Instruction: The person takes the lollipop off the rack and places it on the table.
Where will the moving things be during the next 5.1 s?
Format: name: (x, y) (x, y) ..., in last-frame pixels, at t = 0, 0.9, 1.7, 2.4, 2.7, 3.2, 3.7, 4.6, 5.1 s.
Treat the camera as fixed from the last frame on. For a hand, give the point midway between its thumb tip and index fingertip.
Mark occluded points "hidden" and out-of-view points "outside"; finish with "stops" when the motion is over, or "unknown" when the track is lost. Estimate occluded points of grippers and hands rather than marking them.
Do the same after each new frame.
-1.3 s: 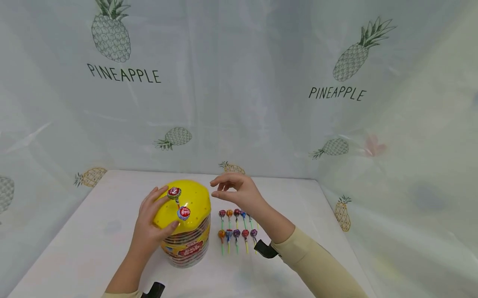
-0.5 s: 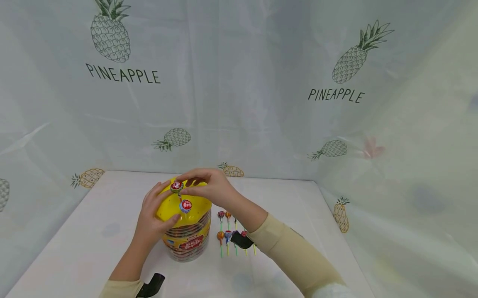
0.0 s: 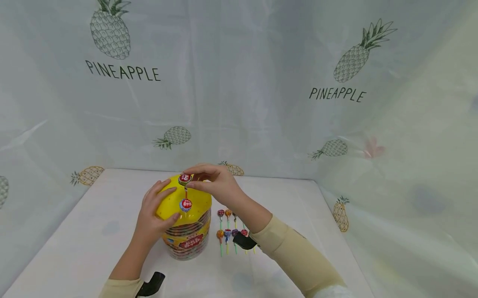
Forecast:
green lollipop with red stick: (184, 180) (235, 194) (259, 219) (262, 231) stops
right hand: (184, 181) (235, 197) (259, 220) (263, 233) (264, 236) (261, 235) stops

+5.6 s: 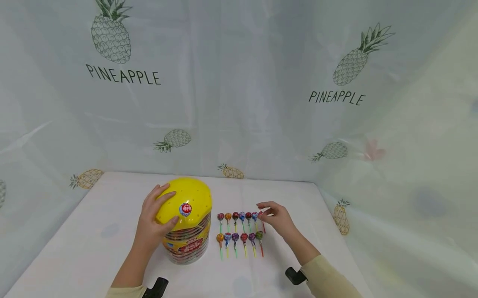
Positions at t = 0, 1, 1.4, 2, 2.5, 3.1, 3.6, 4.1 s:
blue lollipop with yellow stick: (185, 209) (185, 209) (186, 209) (187, 206) (220, 206) (254, 216) (267, 224) (270, 229)
right hand: (260, 214) (192, 210) (185, 211) (184, 208) (218, 209) (256, 218) (270, 227) (272, 232)

